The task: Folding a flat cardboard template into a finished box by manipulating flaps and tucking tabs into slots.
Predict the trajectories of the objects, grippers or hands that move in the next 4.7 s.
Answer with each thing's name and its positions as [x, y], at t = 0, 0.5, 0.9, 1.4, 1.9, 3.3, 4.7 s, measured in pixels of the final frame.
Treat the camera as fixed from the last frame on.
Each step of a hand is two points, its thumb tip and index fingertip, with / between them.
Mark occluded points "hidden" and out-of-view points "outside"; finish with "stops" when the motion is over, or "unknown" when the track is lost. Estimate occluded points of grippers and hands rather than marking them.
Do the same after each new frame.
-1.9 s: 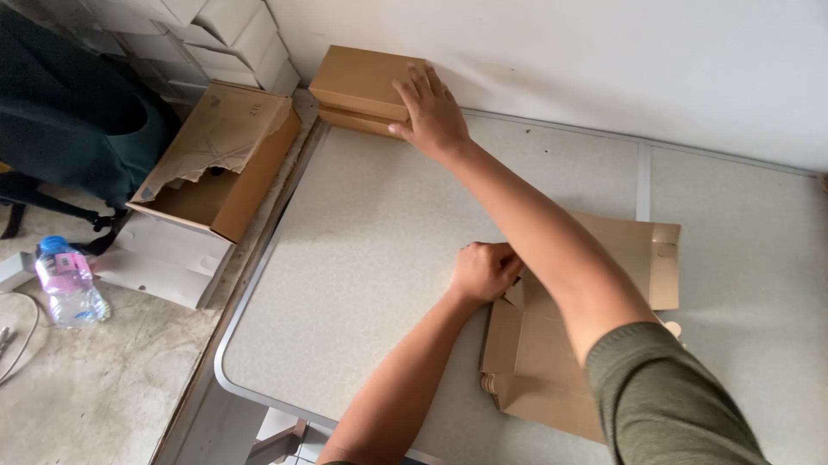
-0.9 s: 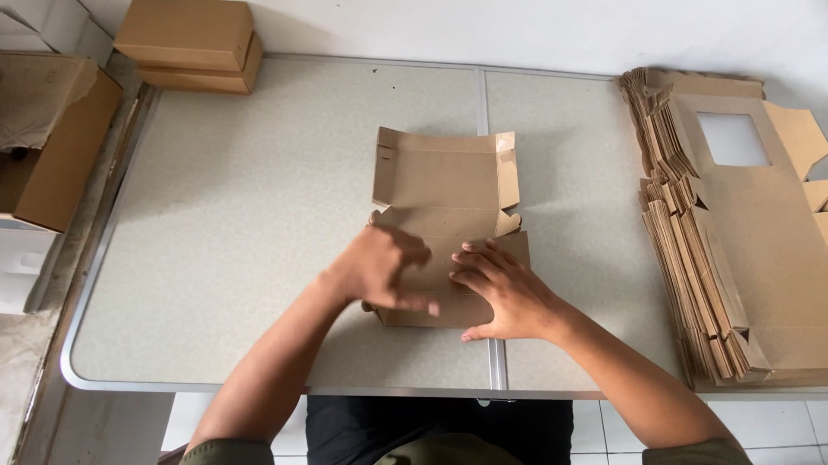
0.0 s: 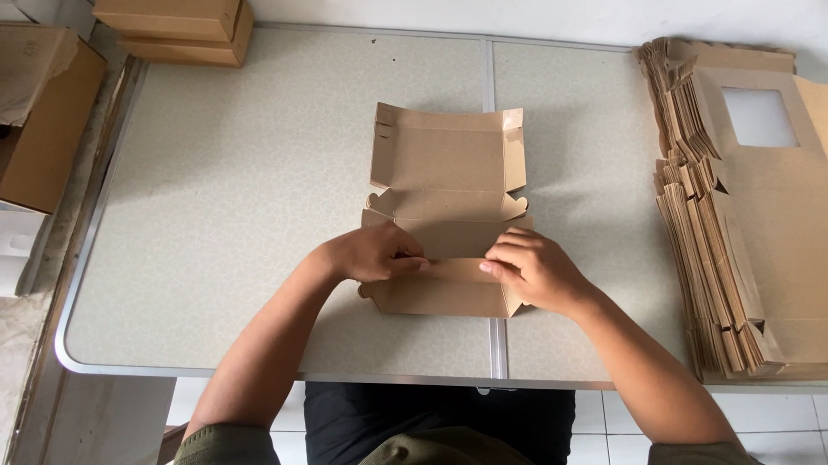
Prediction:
left hand: [418, 264]/[418, 273] [420, 275]/[417, 252] [441, 280]/[415, 251] [416, 275]/[423, 252] [415, 229]/[409, 238] [451, 282]/[461, 262] [357, 222]/[354, 225]
right hand: [484, 265]/[490, 273] [476, 276]/[483, 251] [466, 285]/[476, 251] [501, 289]/[489, 251] [537, 224]/[550, 244] [492, 284]/[510, 238] [505, 217]/[496, 214]

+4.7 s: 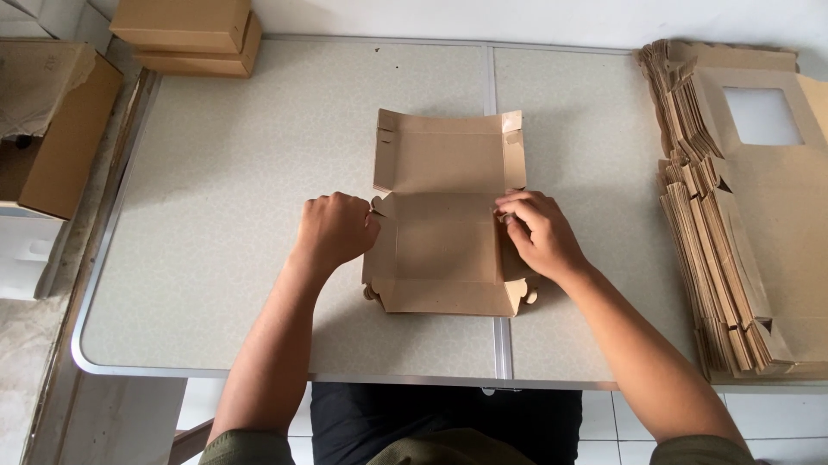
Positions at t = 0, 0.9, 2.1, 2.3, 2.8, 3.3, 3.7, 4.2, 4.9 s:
left hand: [361, 225]/[358, 228] [395, 229]/[385, 233] [394, 260]/[400, 222] [394, 258]/[397, 231] [401, 260]/[390, 241] [409, 260]/[385, 256] [409, 278]/[383, 276] [419, 266]/[397, 271] [511, 279]/[483, 284]
right hand: [506, 218]/[497, 215] [522, 211]/[521, 227] [449, 278]/[443, 264] [444, 281]/[448, 274] [449, 267]/[447, 268] [447, 272]/[449, 267] [455, 265]/[453, 254] [518, 219]/[515, 210] [523, 285]/[521, 274]

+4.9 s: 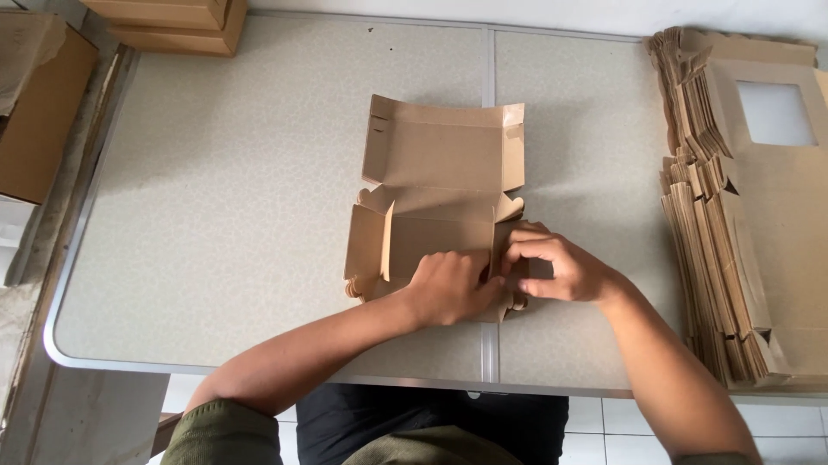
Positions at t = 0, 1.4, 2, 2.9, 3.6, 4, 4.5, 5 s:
left hand: [502, 281]/[473, 285] [497, 312]/[477, 274] [494, 298]/[468, 261] [468, 264]/[460, 271] [467, 262]/[462, 274] [466, 261]/[461, 276] [479, 249]/[461, 268] [480, 256]/[467, 270]
right hand: [514, 288]/[513, 276] [496, 275]/[502, 270] [500, 281]/[499, 279] [497, 294]/[495, 288] [493, 301]/[489, 293] [491, 300]/[485, 293] [496, 291]/[487, 280] [497, 291]/[489, 281]

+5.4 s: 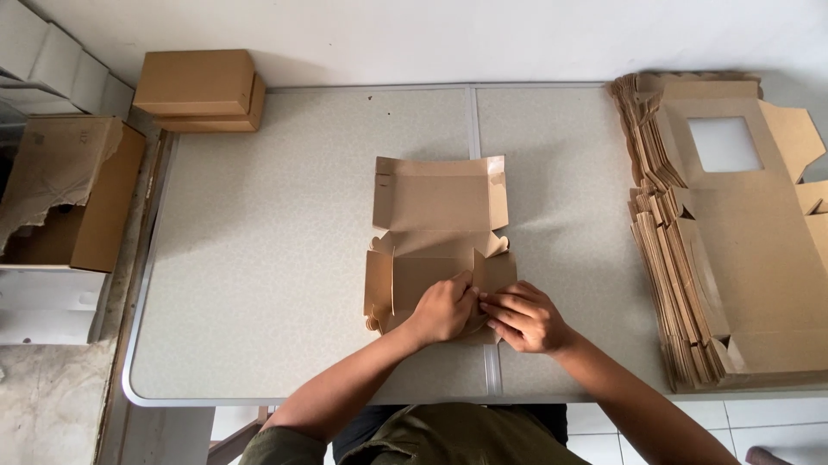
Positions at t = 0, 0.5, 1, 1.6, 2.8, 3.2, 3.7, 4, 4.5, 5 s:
brown cardboard box template: [439, 244] [439, 244] [440, 245] [441, 244] [441, 245] [442, 240] [455, 201] [455, 199] stops
left hand: [474, 288]/[466, 301] [470, 286]/[463, 300] [472, 287]/[465, 301] [480, 289]/[472, 302] [497, 308]/[487, 279] [406, 252]/[398, 232] [404, 204]/[406, 191] [397, 211]/[406, 193] [418, 237]/[428, 234] [426, 228]/[425, 199]
right hand: [488, 321]/[482, 311] [491, 322]/[484, 311] [491, 322]/[485, 311] [492, 314]/[495, 311] [490, 320]/[491, 287] [492, 319]/[493, 284] [520, 266]/[515, 229] [451, 286]/[446, 259] [417, 269]/[405, 262] [408, 275]/[406, 277]

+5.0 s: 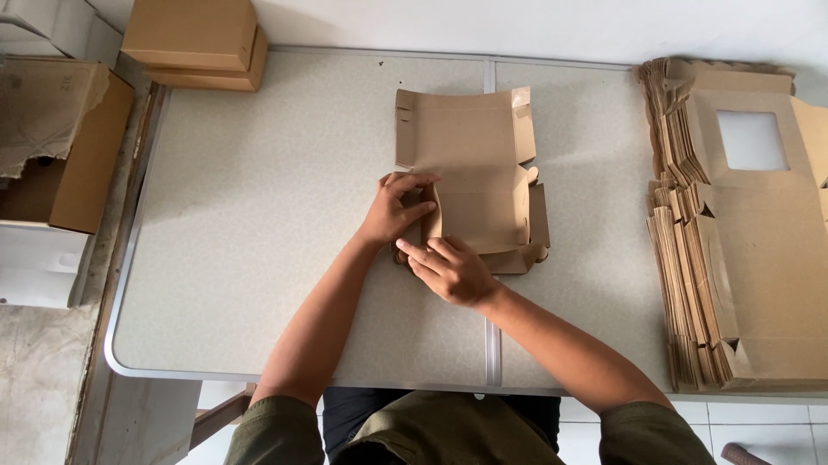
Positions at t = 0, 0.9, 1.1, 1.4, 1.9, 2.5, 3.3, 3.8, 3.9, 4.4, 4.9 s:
left hand: [435, 210]/[437, 179] [436, 207]/[436, 179] [435, 207]/[435, 179] [438, 211]/[436, 181] [437, 202]/[434, 178] [436, 202]/[433, 180] [430, 220]/[433, 222] [427, 218]/[431, 224] [428, 217]/[430, 224] [429, 232]/[433, 224] [434, 235]/[437, 224]
right hand: [415, 259]/[412, 261] [415, 258]/[407, 249] [420, 252]/[413, 249] [423, 256]/[414, 249] [421, 250]/[419, 248] [422, 249]/[421, 244] [423, 252]/[423, 250] stops

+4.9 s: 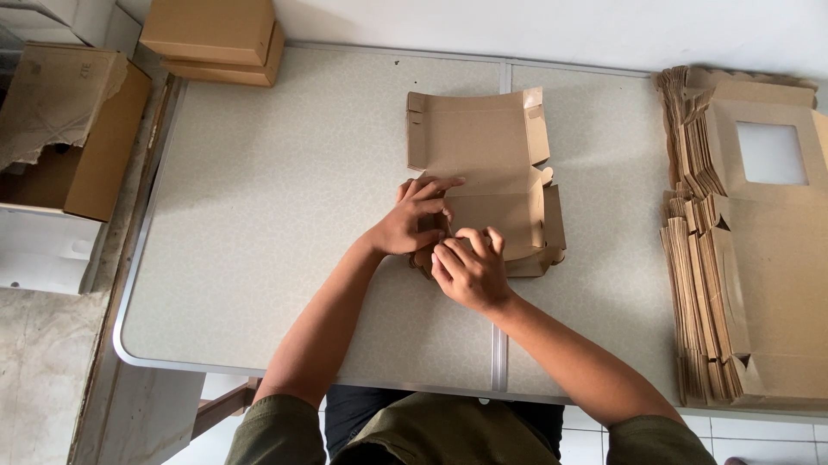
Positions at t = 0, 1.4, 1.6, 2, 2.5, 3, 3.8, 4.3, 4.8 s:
left hand: [444, 237]/[448, 226] [442, 236]/[441, 232] [439, 234]/[441, 231] [443, 239]/[445, 228] [444, 223]/[445, 225] [443, 220]/[445, 225] [438, 233]/[446, 224] [441, 242]/[450, 223] [442, 252]/[439, 230]
right hand: [437, 253]/[438, 252] [436, 249]/[440, 251] [440, 243]/[443, 242] [439, 250]/[444, 253] [444, 256]/[442, 256] [442, 252]/[441, 253] [438, 249]/[442, 247] [438, 243]/[447, 230] [443, 248]/[444, 243]

